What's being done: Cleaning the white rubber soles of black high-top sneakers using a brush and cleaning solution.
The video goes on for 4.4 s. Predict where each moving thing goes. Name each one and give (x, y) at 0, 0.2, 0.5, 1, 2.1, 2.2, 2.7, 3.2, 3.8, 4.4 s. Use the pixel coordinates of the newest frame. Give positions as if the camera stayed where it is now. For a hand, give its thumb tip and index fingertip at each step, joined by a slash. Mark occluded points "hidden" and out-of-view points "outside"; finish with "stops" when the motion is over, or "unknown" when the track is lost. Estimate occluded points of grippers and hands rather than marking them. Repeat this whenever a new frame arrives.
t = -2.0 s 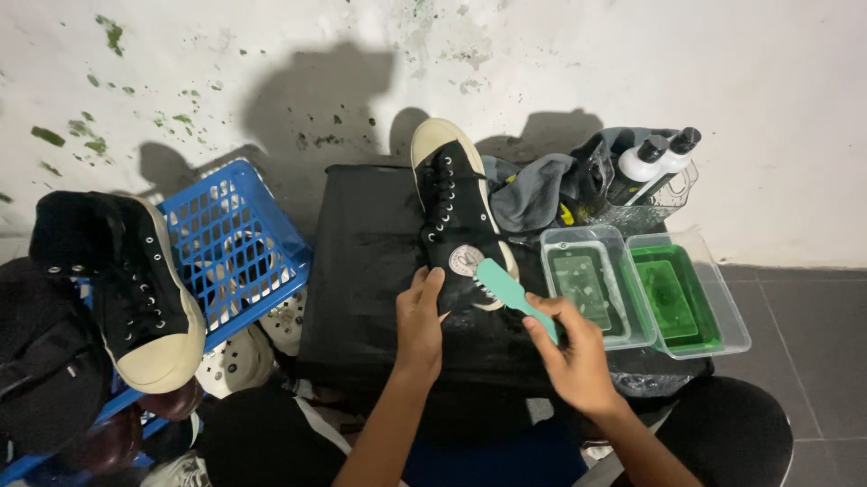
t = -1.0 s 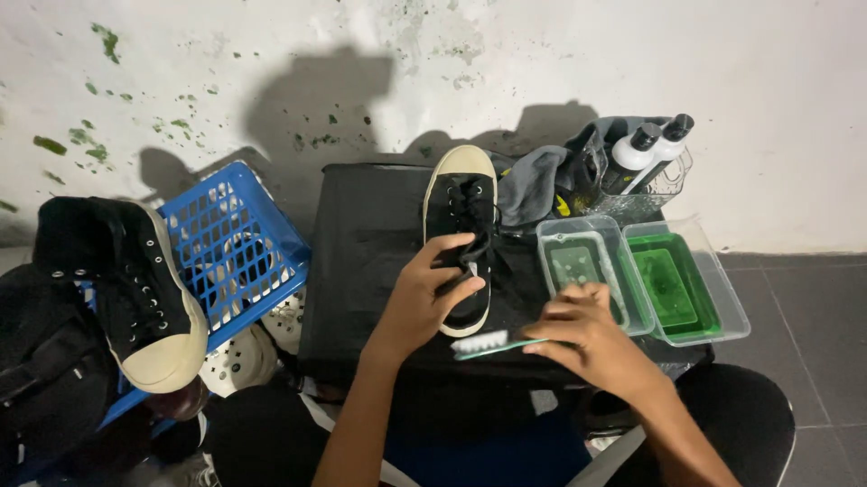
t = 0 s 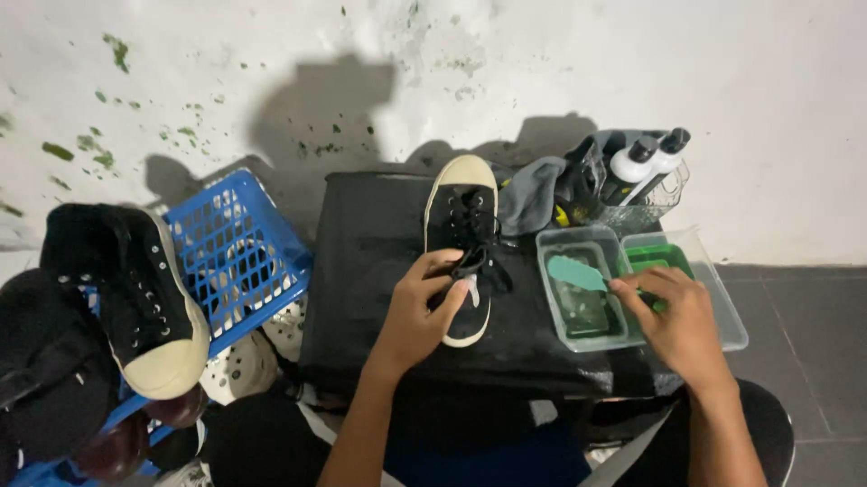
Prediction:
mint green scrub brush: (593, 280) (598, 271) (592, 276) (590, 293) (598, 277) (596, 275) (485, 283) (485, 276) (476, 276) (506, 271)
left hand: (464, 283)/(468, 300) (472, 281)/(454, 293) (491, 299)/(476, 308) (465, 227)/(454, 222) (468, 313)/(436, 256) (463, 308)/(453, 255) (460, 315)/(437, 254) (456, 311)/(432, 250) (459, 303)/(433, 250) (451, 303)/(433, 253)
right hand: (612, 289)/(614, 289) (617, 283)/(615, 280) (608, 286)/(609, 274) (598, 292)/(597, 289) (614, 297)/(610, 267) (612, 294)/(607, 266) (517, 305)/(497, 282) (511, 298)/(494, 271) (503, 300)/(483, 274) (531, 296)/(516, 265)

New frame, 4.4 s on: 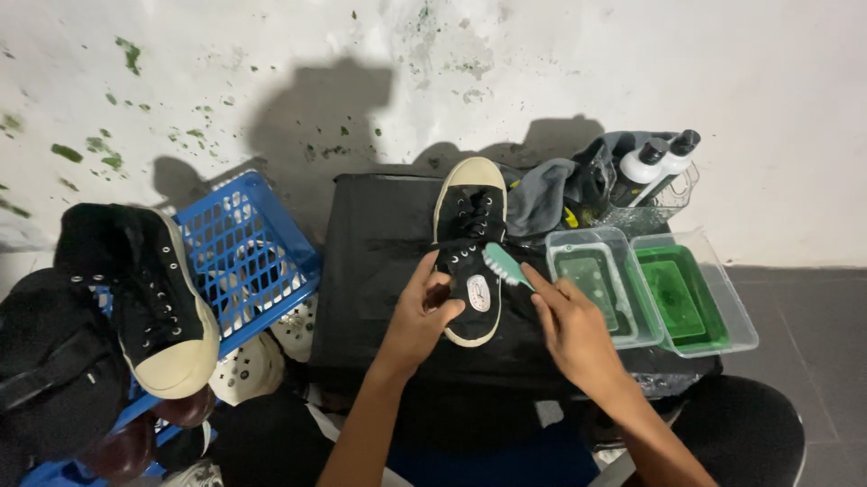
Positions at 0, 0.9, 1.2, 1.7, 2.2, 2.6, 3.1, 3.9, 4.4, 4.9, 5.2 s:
mint green scrub brush: (513, 272) (509, 290) (483, 295) (480, 293) (478, 293) (501, 301) (511, 306) (481, 298) (504, 274) (513, 271) (517, 283)
left hand: (459, 304)/(439, 255) (456, 300)/(448, 249) (458, 310)/(435, 252) (452, 304)/(441, 247) (441, 289)/(435, 250) (439, 295)/(441, 248) (463, 310)/(451, 249) (443, 292)/(440, 258) (446, 293)/(444, 260) (471, 303)/(494, 280) (495, 316)/(508, 291)
right hand: (538, 297)/(523, 266) (532, 327)/(520, 282) (507, 333)/(489, 293) (502, 330)/(490, 291) (499, 329)/(488, 288) (521, 347)/(517, 301) (534, 349)/(526, 310) (498, 342)/(487, 299) (525, 309)/(510, 271) (527, 301)/(518, 276) (535, 319)/(540, 310)

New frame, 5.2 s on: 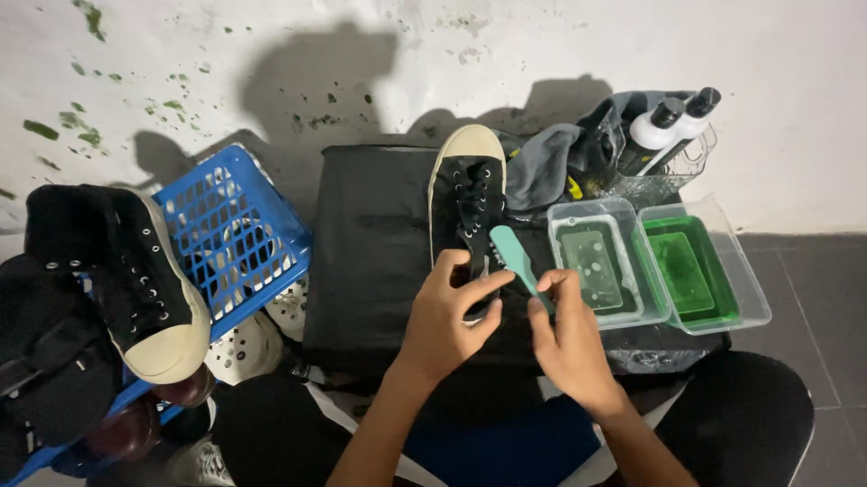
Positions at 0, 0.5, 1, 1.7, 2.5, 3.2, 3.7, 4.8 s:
black high-top sneaker with cream toe: (467, 219) (471, 214) (471, 216) (465, 231) (473, 231) (470, 242) (459, 275) (463, 271)
mint green scrub brush: (519, 262) (508, 279) (508, 277) (510, 277) (600, 268) (525, 270) (521, 264) (516, 278)
left hand: (494, 299)/(509, 273) (497, 290)/(513, 282) (500, 290)/(517, 278) (501, 294)/(508, 281) (481, 284)/(497, 276) (477, 286)/(461, 235) (456, 302)/(449, 250) (465, 304)/(472, 273)
right hand: (537, 301)/(543, 291) (515, 308)/(528, 306) (497, 322)/(512, 292) (513, 339)/(509, 276) (612, 287)/(606, 266) (553, 296)/(532, 269) (545, 292)/(530, 261) (540, 301)/(529, 286)

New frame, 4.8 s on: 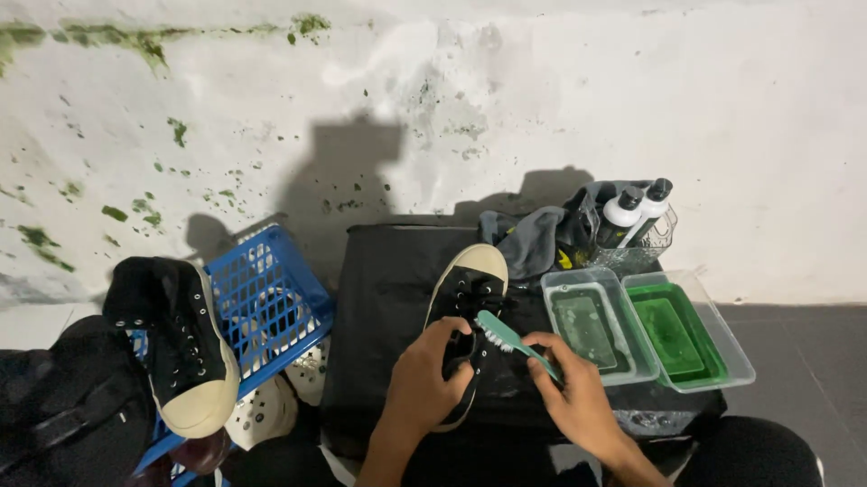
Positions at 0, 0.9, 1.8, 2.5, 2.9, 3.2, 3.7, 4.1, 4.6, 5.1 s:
mint green scrub brush: (511, 340) (511, 340) (511, 340) (569, 315) (517, 333) (511, 333) (505, 332) (502, 336) (503, 337) (496, 340)
left hand: (465, 361)/(471, 334) (464, 364)/(468, 337) (465, 365)/(467, 340) (489, 363)/(466, 333) (480, 350)/(460, 317) (472, 341)/(464, 318) (432, 328)/(434, 318) stops
right hand: (533, 360)/(522, 347) (531, 361)/(523, 347) (532, 362)/(524, 347) (586, 334)/(580, 312) (531, 354)/(525, 336) (526, 350)/(516, 334) (523, 355)/(513, 341) (520, 356)/(510, 350) (517, 357)/(512, 353) (517, 359)/(504, 353)

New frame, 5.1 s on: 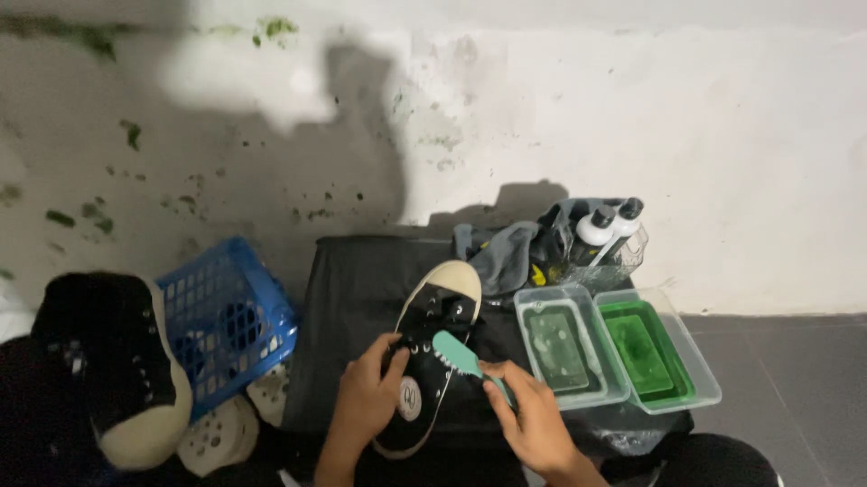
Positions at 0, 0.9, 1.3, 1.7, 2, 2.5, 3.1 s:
left hand: (405, 348)/(406, 339) (389, 364)/(399, 356) (387, 368)/(402, 360) (387, 370)/(403, 358) (393, 371)/(406, 359) (400, 368)/(403, 352) (400, 366)/(403, 351)
right hand: (489, 382)/(476, 374) (495, 377)/(489, 362) (493, 370)/(492, 370) (488, 369)/(491, 377) (483, 371)/(494, 386) (486, 369)/(494, 378) (487, 378)/(481, 380)

